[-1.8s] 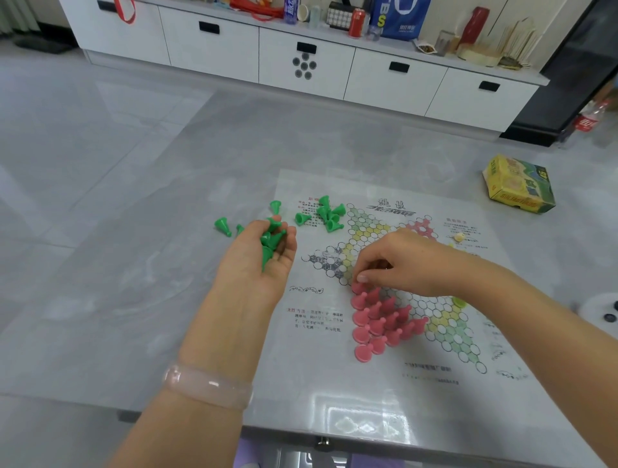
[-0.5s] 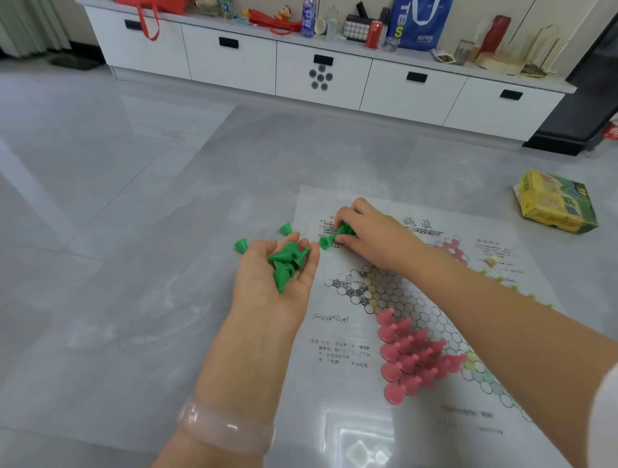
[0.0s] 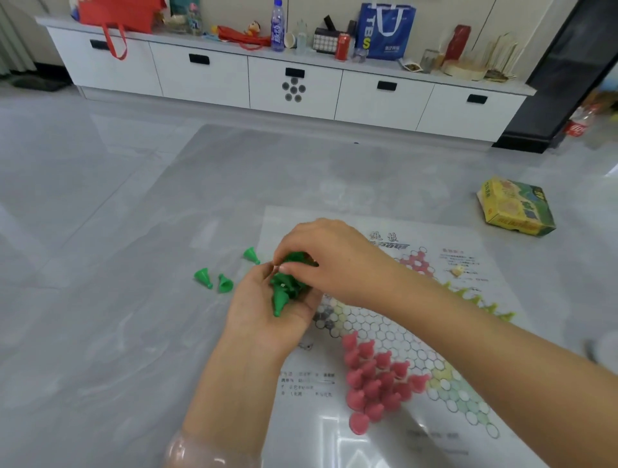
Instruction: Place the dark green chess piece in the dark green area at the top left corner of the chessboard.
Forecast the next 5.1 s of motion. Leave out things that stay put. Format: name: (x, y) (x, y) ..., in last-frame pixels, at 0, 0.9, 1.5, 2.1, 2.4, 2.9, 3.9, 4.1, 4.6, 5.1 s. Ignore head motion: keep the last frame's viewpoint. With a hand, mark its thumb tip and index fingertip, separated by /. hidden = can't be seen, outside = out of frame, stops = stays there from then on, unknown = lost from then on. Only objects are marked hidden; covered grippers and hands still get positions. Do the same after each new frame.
handful of dark green pieces: (284, 290) (296, 273) (287, 279) (289, 280) (305, 272) (314, 278) (296, 265) (298, 264) (306, 270) (314, 279)
dark green cone piece: (300, 263) (336, 251) (341, 239) stops
dark green cone piece: hidden hidden hidden hidden hidden (322, 265) (340, 251) (340, 251) hidden hidden
left hand: (284, 255)/(304, 247) (299, 242)/(306, 235) (288, 243)/(293, 248) (281, 238)/(292, 244) (310, 227)/(320, 243) (318, 236)/(329, 250) (311, 250)/(298, 268) (313, 251)/(300, 267) (325, 259)/(306, 281) (331, 271)/(328, 276)
right hand: (275, 264)/(268, 260) (334, 247)/(323, 241) (340, 232)/(337, 230) (339, 237)/(337, 234) (332, 216)/(320, 212) (338, 264)/(320, 256) (341, 244)/(339, 243) (342, 243)/(340, 241) (322, 252)/(320, 251) (322, 266)/(315, 265)

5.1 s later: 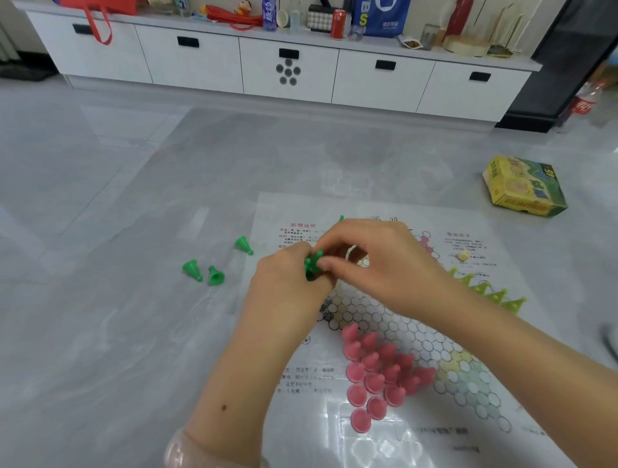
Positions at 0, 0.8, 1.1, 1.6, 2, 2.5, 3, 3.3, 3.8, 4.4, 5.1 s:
handful of dark green pieces: (310, 268) (281, 249) (281, 249) (295, 244) (305, 257) (275, 272) (292, 265) (293, 270) (291, 273) (293, 278) (299, 280)
dark green cone piece: (316, 260) (351, 232) stops
dark green cone piece: hidden hidden hidden hidden hidden (383, 209) (365, 237) (364, 237) (363, 237) hidden hidden
left hand: (329, 260)/(326, 265) (293, 249)/(309, 243) (294, 248)/(310, 244) (304, 235)/(313, 201) (317, 250)/(333, 210) (276, 240)/(288, 236) (298, 236)/(300, 237) (307, 241)/(306, 238) (305, 248)/(303, 238) (310, 242)/(307, 243) (317, 244)/(305, 251)
right hand: (318, 254)/(311, 254) (354, 224)/(351, 223) (352, 225)/(349, 222) (340, 225)/(323, 248) (323, 237)/(323, 249) (389, 202)/(382, 207) (366, 226)/(363, 227) (367, 230)/(363, 227) (366, 230)/(363, 227) (323, 251)/(310, 238) (332, 248)/(328, 248)

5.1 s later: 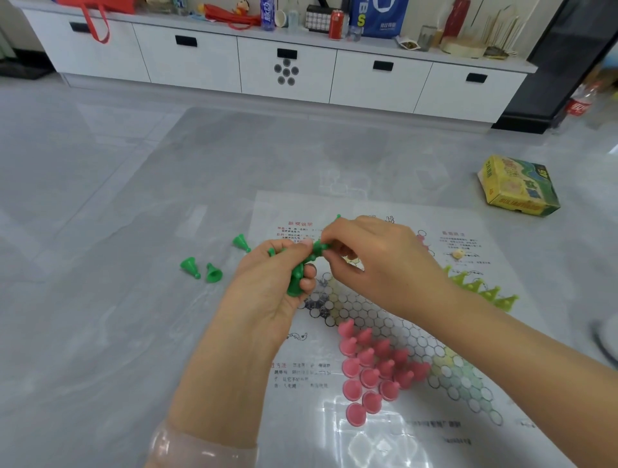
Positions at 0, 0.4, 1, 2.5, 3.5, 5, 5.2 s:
handful of dark green pieces: (296, 277) (288, 271) (288, 268) (286, 271) (275, 238) (187, 274) (204, 277)
dark green cone piece: (318, 248) (364, 227) (351, 242) hidden hidden (348, 241) (348, 241)
dark green cone piece: hidden hidden (303, 249) (296, 244) (339, 246) hidden hidden
left hand: (314, 242)/(302, 249) (293, 253)/(295, 237) (297, 239)/(296, 240) (289, 220)/(300, 240) (289, 223)/(295, 238) (188, 241)/(191, 239) (211, 241)/(212, 240)
right hand: (329, 246)/(325, 246) (370, 217)/(367, 218) (351, 226)/(350, 224) (301, 237)/(290, 232) (339, 234)/(337, 233) (225, 254)/(221, 240) (237, 244)/(232, 244)

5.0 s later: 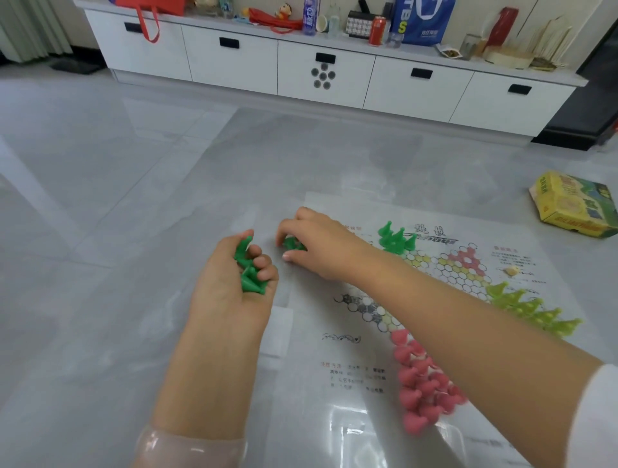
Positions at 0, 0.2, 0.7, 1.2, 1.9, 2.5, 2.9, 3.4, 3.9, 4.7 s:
handful of dark green pieces: (249, 268) (265, 273) (353, 288) (377, 259) (347, 258) (347, 259) (363, 262) (366, 263) (357, 258) (358, 259)
dark green cone piece: (292, 243) (310, 243) (386, 254) (466, 232) (427, 252) stops
dark green cone piece: hidden hidden hidden hidden (361, 255) (361, 256) (380, 258) (384, 266) (424, 242) (413, 253)
left hand: (251, 236)/(256, 235) (273, 239)/(276, 238) (368, 256)/(376, 260) (391, 244)/(393, 243) (368, 249)/(362, 242) (365, 252)/(363, 247) (379, 256)/(389, 241) (370, 263)/(376, 255) (375, 252)/(370, 250) (373, 250)/(375, 254)
right hand: (280, 252)/(274, 238) (295, 243)/(289, 242) (377, 251)/(358, 239) (450, 233)/(449, 231) (430, 245)/(422, 243) (427, 243)/(419, 237) (411, 226)/(394, 234) (386, 249)/(377, 255) (422, 222)/(418, 228) (416, 238)/(411, 239)

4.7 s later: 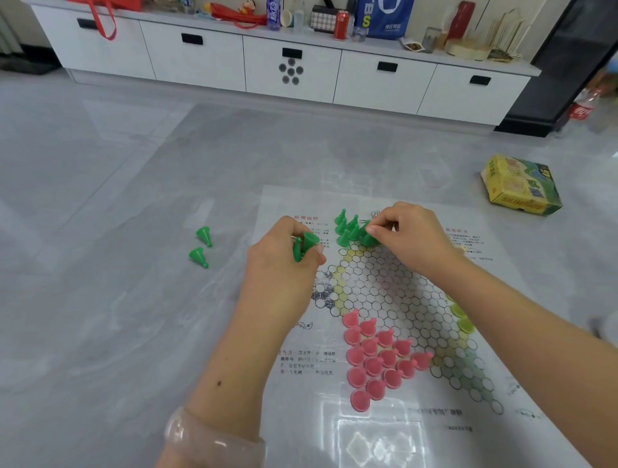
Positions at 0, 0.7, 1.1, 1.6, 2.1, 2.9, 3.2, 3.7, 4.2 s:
handful of dark green pieces: (303, 245) (307, 248) (308, 259) hidden hidden (262, 273) (268, 272) (273, 272) (304, 282)
dark green cone piece: (310, 239) (317, 243) (324, 257) (365, 253) (409, 269) (366, 248) (357, 246) (356, 246) hidden
left hand: (318, 235)/(319, 239) (325, 242)/(322, 243) (336, 251)/(336, 255) (212, 235)/(193, 223) (213, 229)/(193, 228) (283, 260)/(279, 270) (288, 256)/(282, 269) (291, 256)/(285, 269) (306, 255)/(309, 278)
right hand: (369, 223)/(365, 225) (371, 212)/(366, 217) (321, 240)/(312, 246) (364, 252)/(354, 246) (408, 266)/(401, 264) (373, 239)/(366, 235) (361, 236)/(357, 232) (357, 236)/(355, 230) (314, 277)/(305, 267)

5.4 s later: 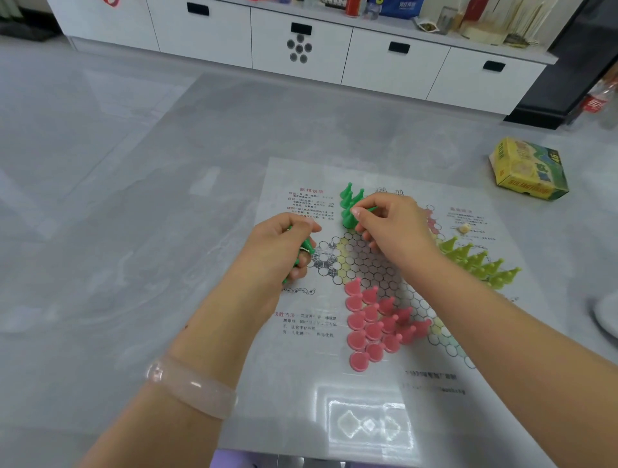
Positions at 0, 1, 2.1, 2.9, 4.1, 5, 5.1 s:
handful of dark green pieces: (302, 252) (307, 254) (294, 261) (283, 253) (296, 256) (290, 259) (290, 258)
dark green cone piece: hidden (314, 245) (394, 201) (396, 219) hidden (397, 219) (397, 219)
dark green cone piece: hidden hidden hidden hidden (325, 214) (392, 206) (389, 218)
left hand: (308, 228)/(322, 231) (320, 216)/(322, 240) (304, 229)/(314, 234) (299, 223)/(295, 226) (334, 220)/(319, 232) (302, 233)/(311, 231) (299, 235)/(309, 231)
right hand: (354, 206)/(349, 210) (340, 217)/(327, 219) (399, 195)/(394, 194) (402, 208)/(399, 208) (333, 207)/(317, 222) (400, 196)/(398, 199) (395, 205)/(392, 208)

